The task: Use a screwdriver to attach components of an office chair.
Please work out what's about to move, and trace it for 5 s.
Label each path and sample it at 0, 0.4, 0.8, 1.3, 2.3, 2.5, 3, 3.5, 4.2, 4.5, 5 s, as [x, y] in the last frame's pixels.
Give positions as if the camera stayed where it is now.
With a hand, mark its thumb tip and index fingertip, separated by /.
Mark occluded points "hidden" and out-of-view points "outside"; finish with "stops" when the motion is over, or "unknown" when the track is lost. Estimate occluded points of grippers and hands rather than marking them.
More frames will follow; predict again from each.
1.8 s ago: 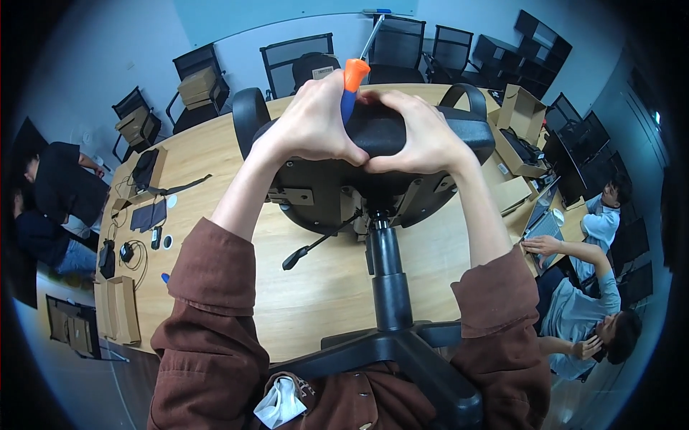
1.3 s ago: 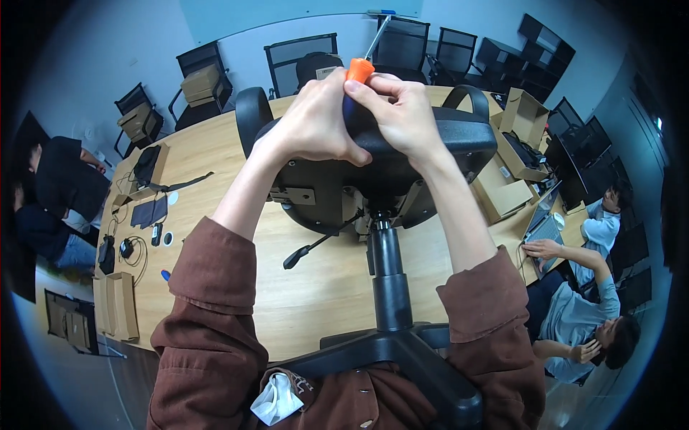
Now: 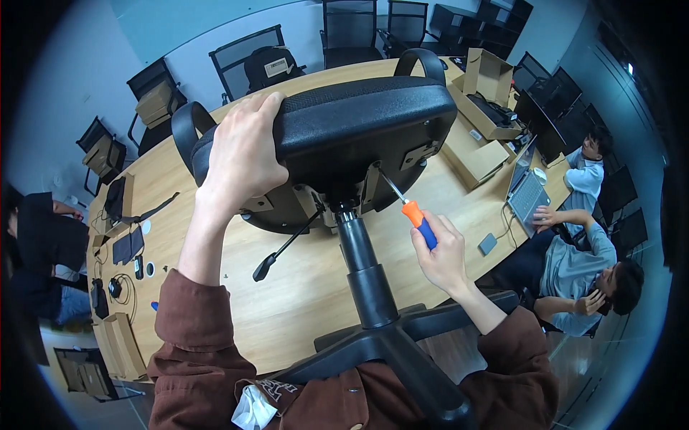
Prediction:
left hand: [268, 155]/[276, 101] [267, 154]/[275, 100] [268, 155]/[279, 102] [267, 154]/[278, 106] [274, 147]/[286, 105] [275, 147]/[286, 104] [274, 151]/[281, 119] [271, 148]/[283, 108] [271, 147]/[284, 107] [272, 148]/[284, 108] [272, 148]/[279, 118]
right hand: [417, 230]/[421, 213] [417, 230]/[421, 210] [407, 228]/[413, 206] [413, 212]/[401, 217] [400, 219]/[397, 219] [405, 236]/[410, 217] [410, 212]/[407, 219] [412, 221]/[426, 209] [408, 214]/[410, 217] [414, 221]/[422, 208] [405, 212]/[401, 222]

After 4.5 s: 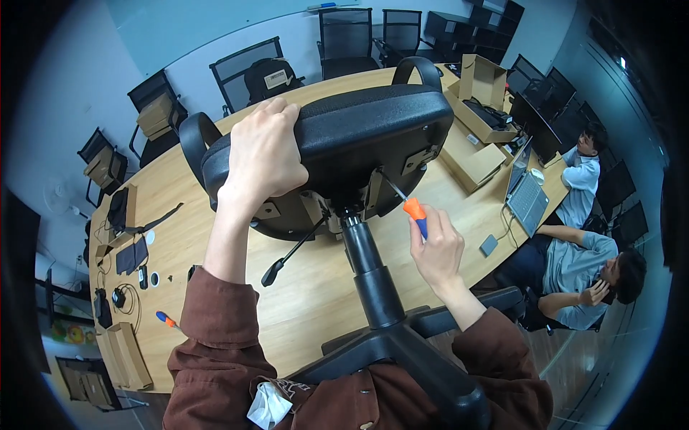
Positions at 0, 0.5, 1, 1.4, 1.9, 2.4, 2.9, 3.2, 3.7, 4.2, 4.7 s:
right hand: [417, 222]/[424, 209] [408, 214]/[404, 224] [411, 226]/[418, 215] [411, 216]/[398, 224] [418, 223]/[427, 214] [418, 214]/[408, 223] [411, 228]/[420, 215] [419, 213]/[407, 222] [404, 233]/[421, 218] [422, 218]/[410, 227] [406, 237]/[423, 223]

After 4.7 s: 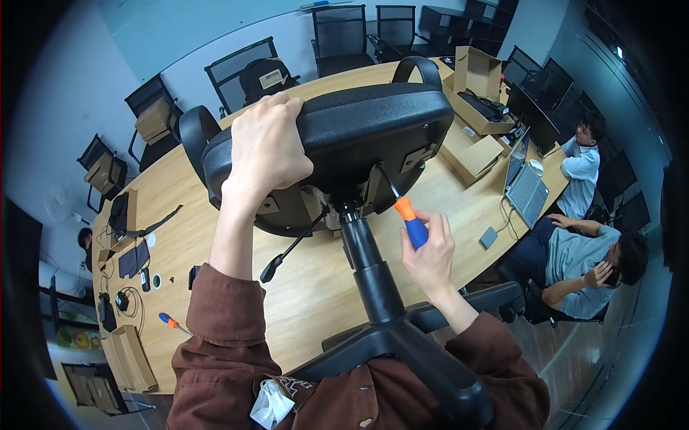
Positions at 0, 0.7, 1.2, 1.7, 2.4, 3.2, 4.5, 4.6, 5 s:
left hand: [284, 149]/[291, 116] [275, 155]/[286, 113] [278, 155]/[288, 115] [277, 156]/[289, 113] [277, 155]/[291, 110] [277, 156]/[291, 111] [280, 162]/[292, 117] stops
right hand: [402, 230]/[419, 215] [414, 209]/[413, 218] [396, 230]/[403, 228] [413, 217]/[421, 219] [419, 214]/[408, 226] [407, 229]/[420, 217] [406, 233]/[419, 223] [403, 232]/[414, 224] [415, 217]/[400, 234]

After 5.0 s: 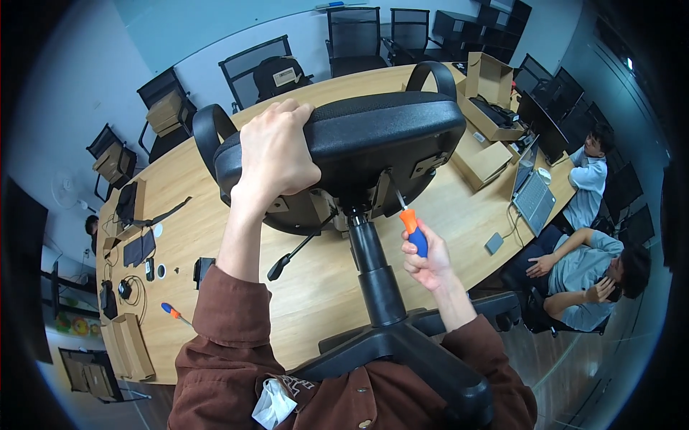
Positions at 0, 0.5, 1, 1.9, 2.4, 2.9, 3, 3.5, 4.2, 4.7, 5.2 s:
orange and blue screwdriver: [409, 219] [416, 213] [418, 213] [409, 215] [412, 215] [410, 216] [413, 216] [412, 211] [429, 211] [368, 235] [348, 249]
left hand: [292, 156]/[305, 112] [293, 157]/[307, 112] [294, 158]/[307, 114] [295, 155]/[307, 114] [297, 157]/[308, 116] [294, 155]/[308, 111] [293, 156]/[307, 112] [297, 157]/[309, 113] [303, 152]/[310, 117] [269, 167]/[271, 127] [270, 170]/[273, 127]
right hand: [423, 218]/[407, 234] [417, 233]/[429, 221] [431, 215]/[424, 225] [398, 221]/[407, 228] [412, 214]/[414, 233] [414, 211]/[410, 234] [416, 216]/[413, 231] [409, 220]/[417, 219] [434, 215]/[435, 228] [376, 250]/[376, 242] [353, 262]/[348, 265]

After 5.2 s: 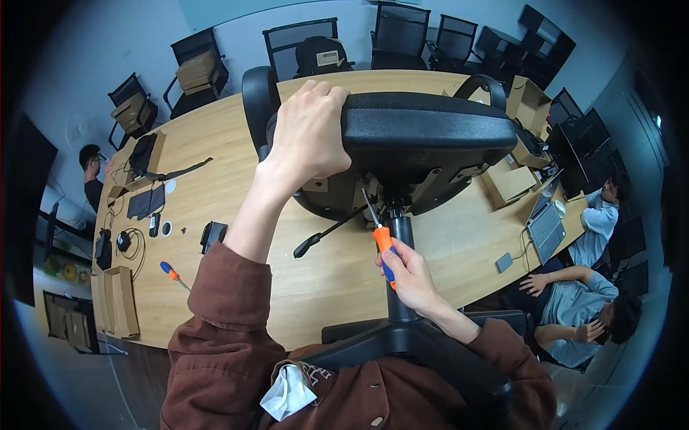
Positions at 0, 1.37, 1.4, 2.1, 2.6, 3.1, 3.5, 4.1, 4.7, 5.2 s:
orange and blue screwdriver: [382, 239] [382, 233] [382, 233] [378, 233] [376, 231] [372, 231] [363, 231] [378, 229] [380, 226] [382, 223]
left hand: [327, 142]/[338, 100] [329, 140]/[339, 101] [329, 140]/[339, 101] [328, 142]/[341, 99] [333, 137]/[342, 98] [331, 142]/[344, 94] [336, 218]/[340, 238] [365, 249]/[396, 257] [372, 250]/[392, 258] [380, 259]/[391, 264]
right hand: [385, 252]/[378, 255] [384, 247]/[378, 247] [384, 247]/[377, 247] [377, 246]/[371, 245] [376, 236]/[366, 239] [379, 220]/[361, 234] [370, 216]/[352, 224] [384, 211]/[363, 223] [371, 212]/[368, 218] [382, 208]/[378, 225]

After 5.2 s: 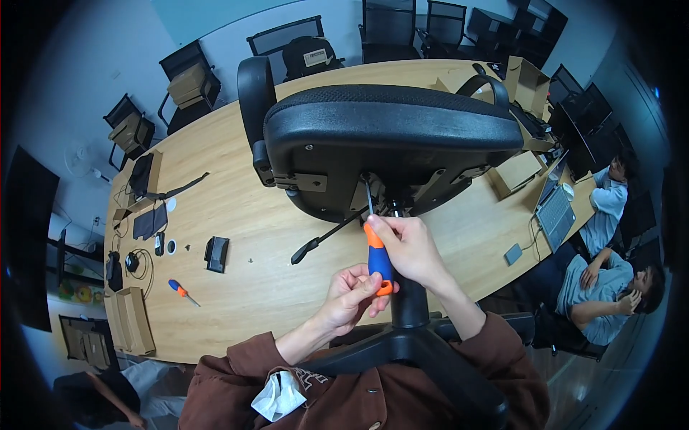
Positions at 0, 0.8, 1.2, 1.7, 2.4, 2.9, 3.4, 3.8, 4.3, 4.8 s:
left hand: [375, 274]/[388, 277] [375, 263]/[382, 277] [356, 254]/[394, 267] [376, 254]/[388, 276] [350, 253]/[395, 263] [385, 267]/[389, 273] [374, 261]/[388, 276] [376, 264]/[393, 274] [388, 263]/[385, 274] [376, 264]/[410, 269]
right hand: [373, 220]/[372, 237] [366, 226]/[366, 235] [366, 227]/[367, 241] [359, 228]/[378, 242] [370, 219]/[364, 233] [365, 228]/[373, 245] [372, 223]/[372, 240] [367, 226]/[374, 243] [364, 227]/[376, 239] [375, 218]/[370, 228]

